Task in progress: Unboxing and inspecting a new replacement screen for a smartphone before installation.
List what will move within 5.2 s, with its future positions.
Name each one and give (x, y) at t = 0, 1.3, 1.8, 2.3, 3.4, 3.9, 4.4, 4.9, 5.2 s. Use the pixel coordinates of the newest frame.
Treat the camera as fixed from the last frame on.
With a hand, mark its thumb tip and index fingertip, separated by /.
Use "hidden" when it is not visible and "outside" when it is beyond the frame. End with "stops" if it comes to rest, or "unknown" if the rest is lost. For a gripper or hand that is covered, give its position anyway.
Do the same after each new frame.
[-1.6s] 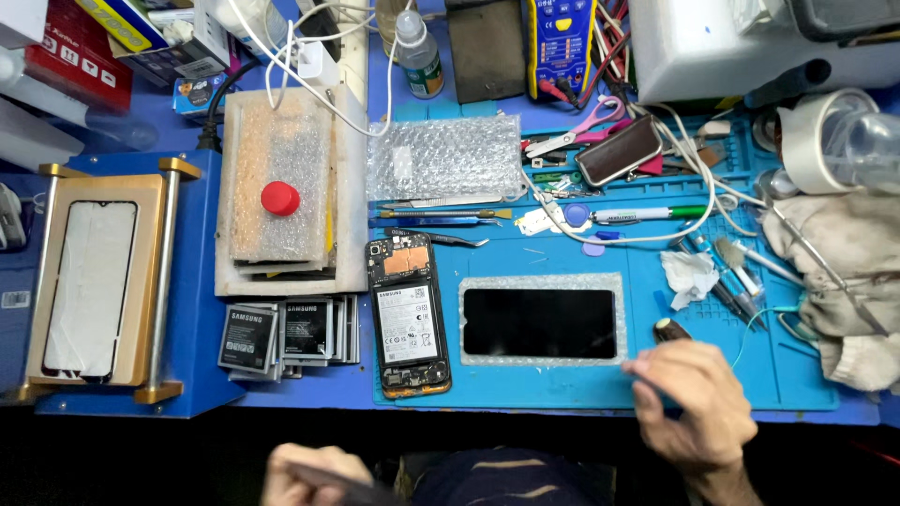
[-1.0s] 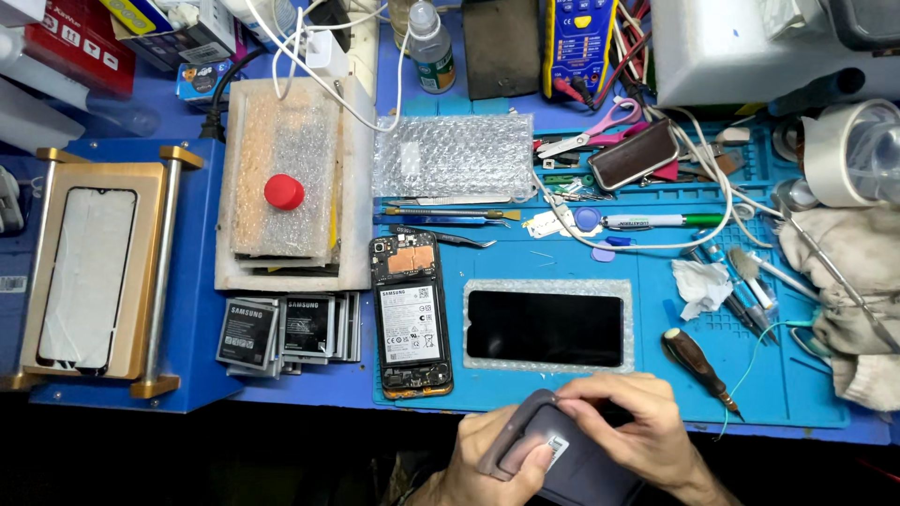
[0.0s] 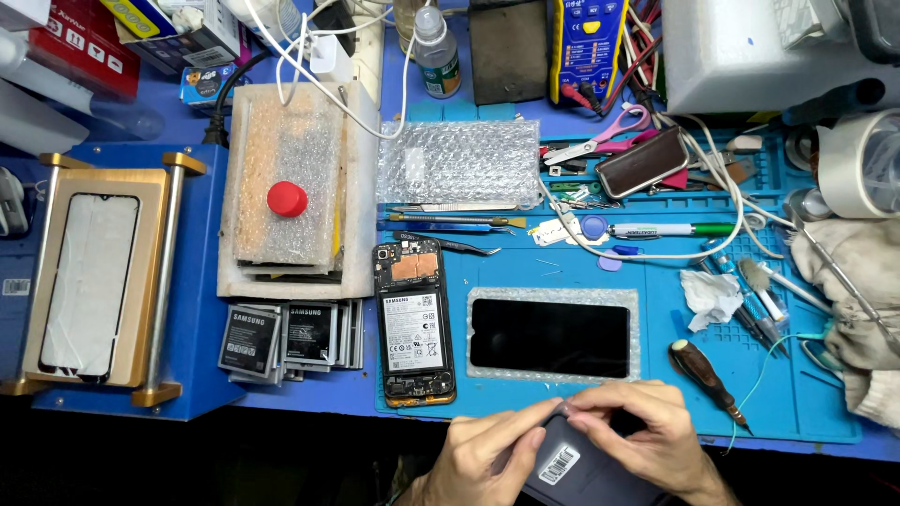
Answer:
grey plastic sleeve with barcode label: (588, 471) (589, 479) outside (604, 475) (610, 436) (589, 434) (624, 424) (603, 462) (612, 443)
small grey plastic tear strip: hidden hidden hidden hidden hidden hidden (599, 324) (573, 337) (569, 322)
left hand: (543, 435)/(556, 399) (549, 408)/(560, 388) (539, 381)/(553, 364) (541, 369)/(559, 330) (566, 351)/(564, 354) (553, 317)/(548, 334) (571, 361)/(562, 361) (570, 343)/(551, 370) (557, 314)/(530, 343)
right hand: (571, 421)/(571, 407) (586, 382)/(586, 389) (703, 437)/(698, 452) (752, 452)/(735, 438) (581, 355)/(580, 344) (576, 411)/(581, 403) (618, 340)/(619, 348) (590, 369)/(585, 358) (618, 394)/(625, 385)

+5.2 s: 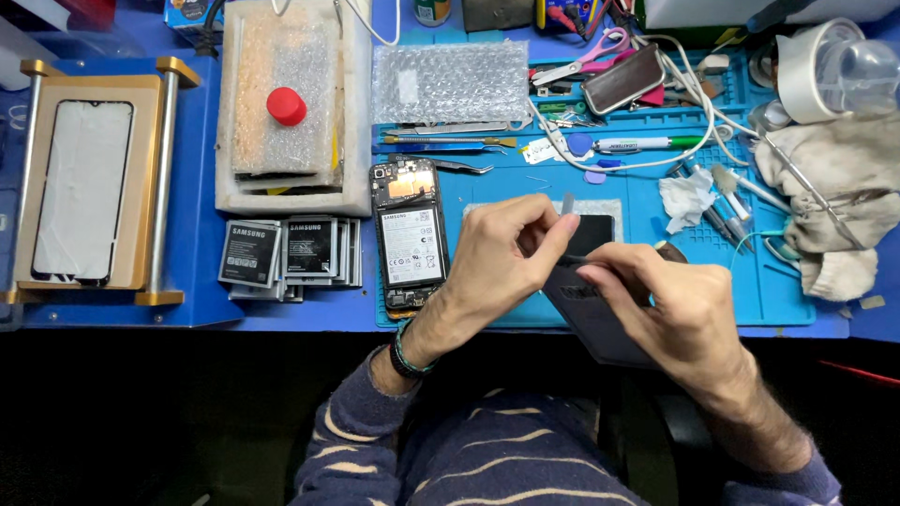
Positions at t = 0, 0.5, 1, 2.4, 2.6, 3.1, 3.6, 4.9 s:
grey plastic sleeve with barcode label: (607, 316) (660, 326) (652, 330) (568, 290) (571, 291) (570, 296) (560, 319) (540, 347)
small grey plastic tear strip: (567, 207) (531, 202) (302, 94) (268, 116) stops
left hand: (557, 192)/(532, 225) (561, 268)/(552, 273) (225, 54)/(210, 62) (562, 288)/(621, 278) (565, 289)/(619, 276) (566, 297)/(607, 315) (571, 306)/(615, 335) (463, 382)/(476, 402)
right hand: (612, 273)/(618, 261) (715, 257)/(721, 257) (678, 259)/(684, 255) (635, 242)/(650, 241) (653, 258)/(663, 255) (688, 271)/(648, 265) (651, 264)/(609, 275) (826, 135)/(841, 105)

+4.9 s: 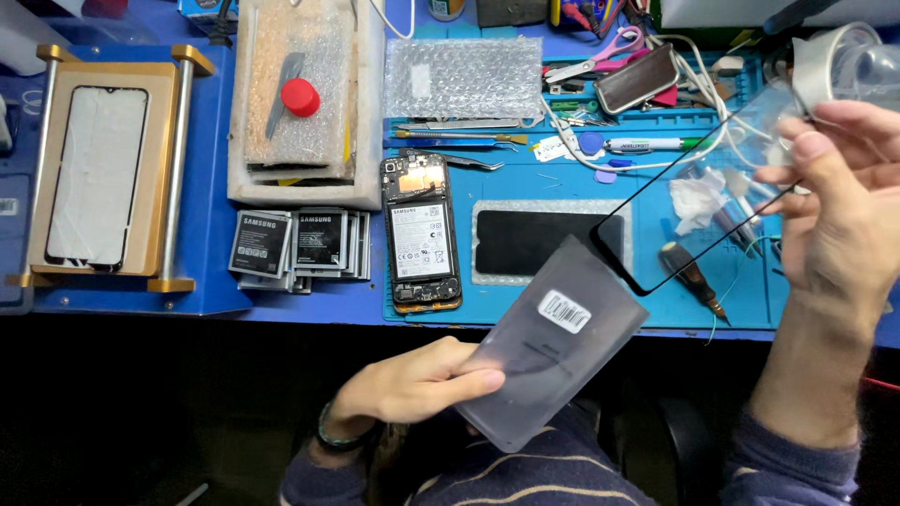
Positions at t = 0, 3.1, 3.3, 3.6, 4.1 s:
grey plastic sleeve with barcode label: (546, 344) (314, 62) stops
black-bordered replacement screen glass: (703, 190) (662, 246) (663, 239) (661, 244) (650, 254)
right hand: (839, 139)/(855, 110) (741, 196)/(758, 175) (743, 188)/(762, 167) (737, 196)/(748, 172) (736, 215)/(728, 189)

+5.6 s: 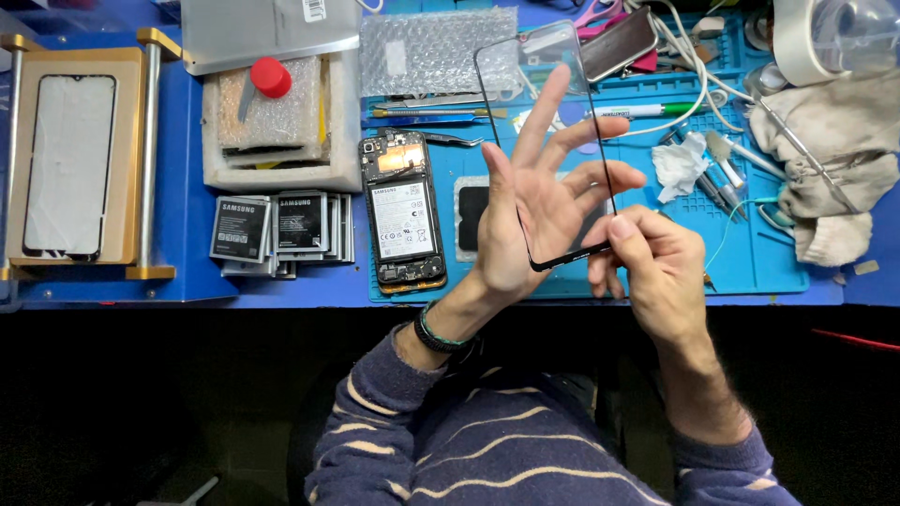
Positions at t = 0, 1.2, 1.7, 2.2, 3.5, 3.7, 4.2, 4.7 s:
black-bordered replacement screen glass: (546, 145) (528, 176) (518, 141) (432, 139) (506, 144) (497, 144) (494, 154) (495, 158)
left hand: (477, 150)/(555, 80) (475, 136)/(540, 78) (451, 131)/(518, 69) (409, 125)/(471, 57) (473, 135)/(500, 73) (470, 136)/(498, 78) (465, 145)/(493, 89) (491, 150)/(505, 93)
right hand: (626, 223)/(598, 246) (662, 233)/(648, 228) (651, 227)/(652, 231) (643, 222)/(642, 222) (545, 249)/(524, 241) (550, 253)/(527, 238) (534, 265)/(527, 244) (531, 267)/(535, 252)

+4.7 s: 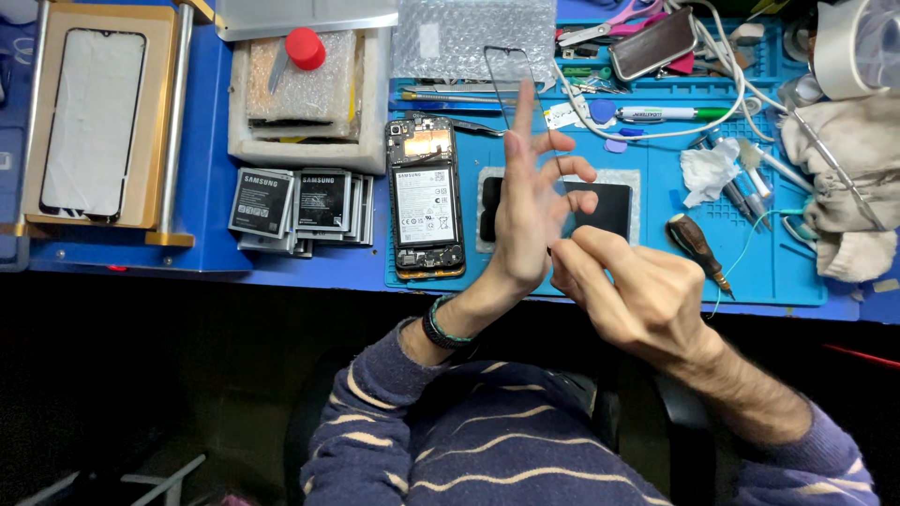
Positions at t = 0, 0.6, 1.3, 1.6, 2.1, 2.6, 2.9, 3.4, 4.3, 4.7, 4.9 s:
black-bordered replacement screen glass: (532, 148) (548, 143) (588, 158) (587, 152) (581, 139) (612, 118) (600, 127) (591, 135) (625, 173) (626, 216) (592, 249)
clear protective film: hidden hidden hidden hidden hidden hidden hidden hidden (652, 132) (623, 96) (605, 74)
left hand: (531, 139)/(543, 82) (545, 142)/(569, 87) (592, 170)/(587, 66) (599, 174)/(573, 62) (591, 174)/(573, 60) (628, 180)/(601, 63) (618, 174)/(576, 61) (631, 196)/(582, 77) (643, 255)/(603, 125) (623, 305)/(602, 180) (601, 309)/(559, 170)
right hand: (561, 260)/(565, 246) (587, 223)/(585, 222) (618, 180)/(628, 185) (652, 153)/(651, 169) (644, 142)/(649, 157) (674, 137)/(673, 147) (656, 165)/(664, 164) (632, 194)/(628, 208) (779, 97)/(750, 110) unknown

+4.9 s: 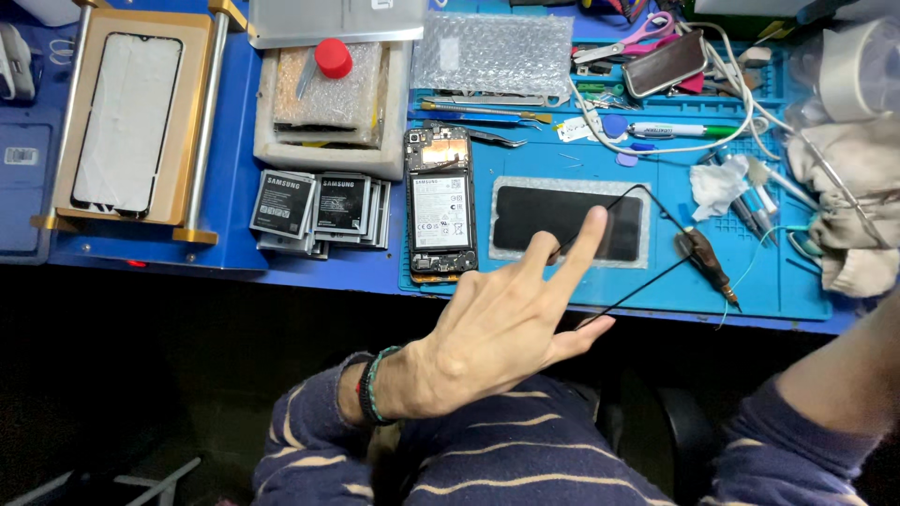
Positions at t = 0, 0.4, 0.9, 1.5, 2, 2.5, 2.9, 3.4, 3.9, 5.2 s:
black-bordered replacement screen glass: (605, 264) (524, 190) (591, 232) (583, 220) (589, 220) (584, 190) (641, 211) (669, 261) (640, 311) (515, 159)
clear protective film: (624, 101) (604, 76) (580, 47) (498, 60) stops
left hand: (612, 323)/(574, 188) (552, 264)/(496, 150) (612, 306)/(569, 186) (598, 281)/(547, 177) (598, 268)/(542, 165) (615, 254)/(555, 137) (658, 302)/(602, 128) (635, 275)/(703, 263) (562, 273)/(643, 236) (462, 209)/(494, 98)

